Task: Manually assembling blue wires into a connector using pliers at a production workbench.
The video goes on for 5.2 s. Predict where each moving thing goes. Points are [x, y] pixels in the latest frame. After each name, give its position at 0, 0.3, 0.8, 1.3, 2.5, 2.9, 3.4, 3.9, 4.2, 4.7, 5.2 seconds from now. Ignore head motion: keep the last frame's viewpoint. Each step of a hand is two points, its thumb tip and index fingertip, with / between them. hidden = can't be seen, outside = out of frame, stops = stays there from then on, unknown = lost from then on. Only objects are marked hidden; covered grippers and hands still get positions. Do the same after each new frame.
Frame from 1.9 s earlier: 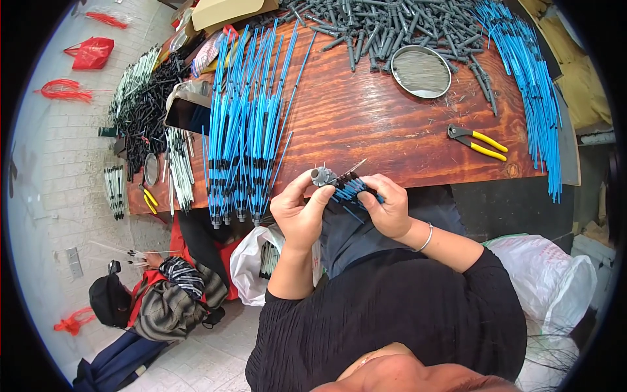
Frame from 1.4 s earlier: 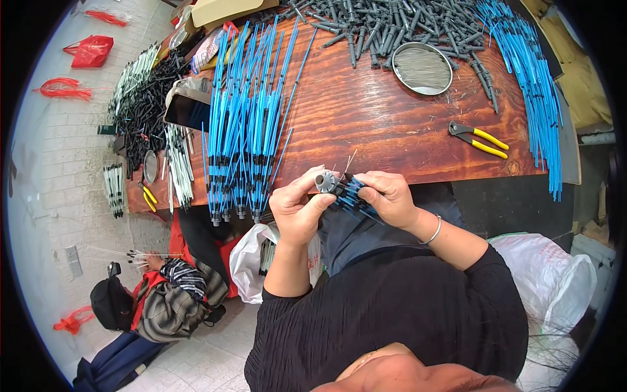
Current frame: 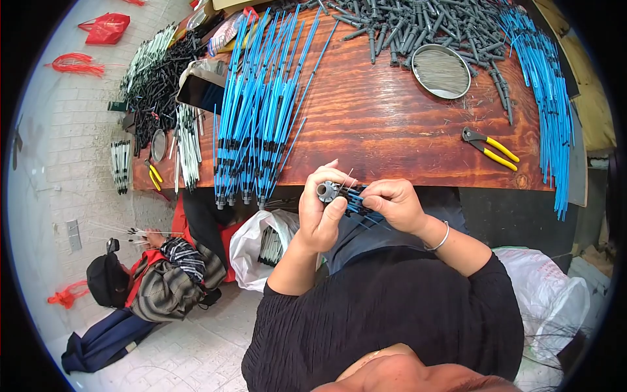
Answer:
blue umbrella rib assembly: [350, 198] [339, 199] [334, 201] [334, 202] [307, 221] [312, 223] [311, 224] [312, 224] [309, 226] [305, 227] [312, 226]
yellow-handled pliers: [488, 146] [488, 146] [488, 146] [488, 146] [472, 154] [404, 187] [355, 192] [350, 195] [354, 200] [359, 201] [359, 202]
left hand: [351, 199]/[339, 178] [358, 193]/[338, 181] [351, 189]/[334, 185] [349, 193]/[334, 186] [325, 215]/[315, 217] [336, 223]/[328, 209] [338, 227]/[317, 188] [341, 234]/[324, 195] [336, 231]/[321, 197] [334, 239]/[324, 207] [344, 241]/[328, 205]
right hand: [364, 201]/[362, 201] [359, 205]/[355, 204] [355, 208]/[354, 206] [353, 211]/[353, 207] [486, 170]/[486, 154] [420, 181]/[407, 157] [383, 169]/[354, 149] [374, 177]/[343, 154] [379, 183]/[353, 163] [366, 197]/[345, 180] [375, 189]/[363, 175]

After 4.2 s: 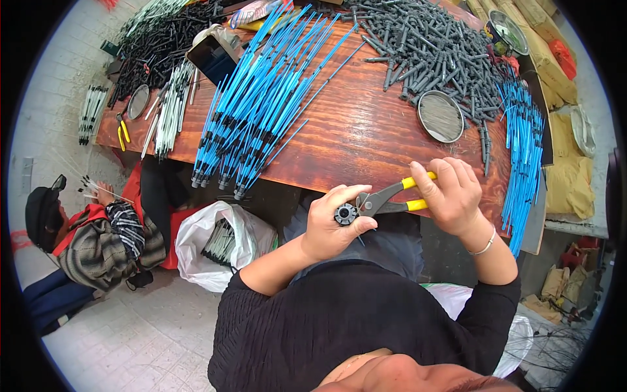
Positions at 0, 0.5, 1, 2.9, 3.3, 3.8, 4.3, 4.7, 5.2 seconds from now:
blue umbrella rib assembly: [346, 214] [344, 213] [347, 214] [378, 210] [386, 203] [390, 207] [393, 209] [388, 193] [389, 208]
yellow-handled pliers: [400, 196] [392, 199] [399, 196] [439, 227] [444, 205] [445, 202] [453, 207] [440, 203] [435, 212]
left hand: [375, 222]/[365, 187] [375, 231]/[370, 197] [378, 234]/[372, 196] [391, 242]/[399, 203] [402, 236]/[406, 195] [407, 239]/[407, 198] [409, 242]/[408, 200] [402, 233]/[397, 172] [395, 253]/[408, 193]
right hand: [425, 186]/[416, 162] [394, 199]/[386, 177] [417, 191]/[412, 176] [444, 264]/[433, 249] [442, 239]/[440, 207] [440, 211]/[451, 202] [453, 231]/[459, 218] [435, 226]/[434, 206] [435, 229]/[431, 214]

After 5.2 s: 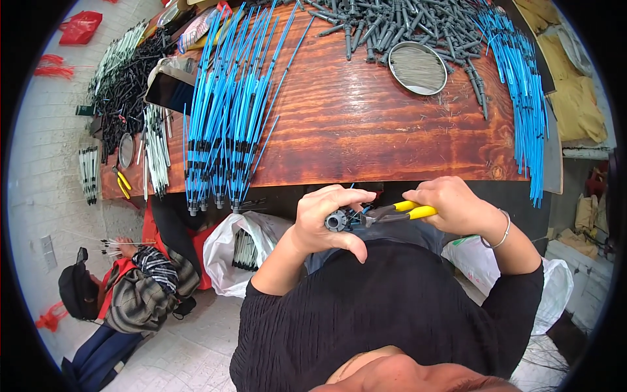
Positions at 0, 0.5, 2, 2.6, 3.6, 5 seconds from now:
blue umbrella rib assembly: [345, 219] [340, 224] [333, 210] [348, 217] [357, 210] [434, 234]
yellow-handled pliers: [402, 211] [401, 207] [396, 210] [403, 230] [395, 209] [478, 147]
left hand: [362, 264]/[364, 195] [359, 267]/[364, 203] [367, 245]/[360, 200] [378, 249]/[374, 209] [394, 228]/[369, 196] [270, 228]/[282, 235]
right hand: [421, 216]/[413, 200] [420, 212]/[414, 198] [417, 245]/[415, 215] [430, 232]/[423, 201] [409, 216]/[416, 202] [444, 256]/[455, 222]

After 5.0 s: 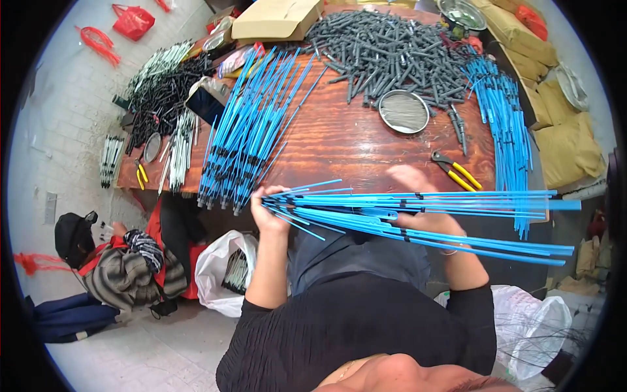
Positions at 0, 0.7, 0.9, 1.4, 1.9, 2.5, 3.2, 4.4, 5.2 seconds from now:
blue umbrella rib assembly: [392, 216] [311, 216] [303, 213] [303, 206] [304, 204] [309, 207] [311, 211] [402, 153] [402, 159]
left hand: [260, 188]/[268, 195] [301, 225]/[311, 206] [302, 218]/[302, 199] [304, 216]/[299, 195] [305, 217]/[298, 193] [311, 217]/[302, 204] [310, 219]/[314, 199] [340, 99]/[336, 98] [343, 120]/[344, 110]
right hand: [390, 215]/[392, 178] [310, 232]/[315, 220] [304, 223]/[308, 212] [313, 209]/[308, 197] [313, 207]/[309, 196] [318, 208]/[319, 194] [343, 220]/[339, 191] [402, 159]/[397, 157] [394, 162]/[393, 162]

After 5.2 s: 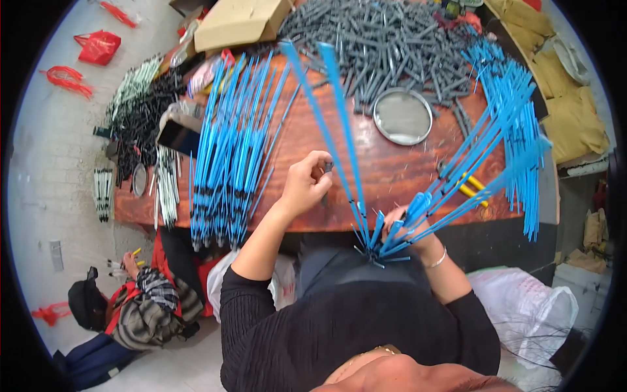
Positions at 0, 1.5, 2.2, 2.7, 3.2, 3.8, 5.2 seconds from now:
blue umbrella rib assembly: [402, 223] [333, 298] [325, 300] [311, 302] [288, 274] [288, 271] [291, 279]
gray plastic notched tip: [326, 173] [318, 296] [307, 304] [315, 306] [289, 276] [288, 271] [290, 281]
left hand: [328, 176]/[328, 162] [316, 304]/[321, 294] [309, 315]/[311, 301] [316, 302]/[326, 268] [288, 284]/[271, 269] [286, 280]/[280, 265] [292, 291]/[283, 281]
right hand: [392, 231]/[392, 225] [328, 306]/[333, 293] [317, 309]/[327, 296] [318, 318]/[310, 305] [286, 285]/[293, 273] [296, 286]/[291, 269] [298, 285]/[299, 281]

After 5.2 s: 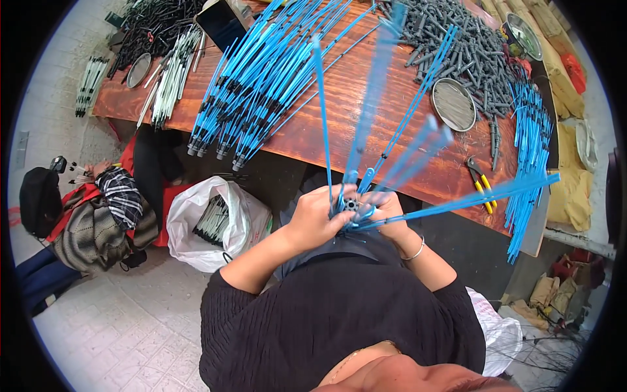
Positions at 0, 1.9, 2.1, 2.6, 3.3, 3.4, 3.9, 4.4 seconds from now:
blue umbrella rib assembly: [353, 201] [361, 195] [366, 199] [370, 198] [383, 199] [382, 197] [390, 205] [388, 205]
yellow-handled pliers: [481, 183] [440, 200] [393, 222] [392, 224] [398, 228] [402, 218] [401, 236] [395, 218]
gray plastic notched tip: [350, 204] [356, 196] [363, 201] [367, 199] [383, 204] [384, 200] [389, 207] [385, 205]
left hand: [355, 215]/[349, 199] [377, 216]/[369, 200] [383, 233]/[377, 204] [388, 232]/[381, 201] [402, 237]/[394, 207] [402, 234]/[395, 205] [406, 237]/[399, 211] [408, 232]/[391, 205]
right hand: [358, 211]/[353, 209] [454, 211]/[454, 199] [419, 232]/[412, 215] [419, 237]/[419, 219] [433, 254]/[428, 241] [433, 245]/[434, 230] [434, 251]/[421, 252] [424, 231]/[423, 213]

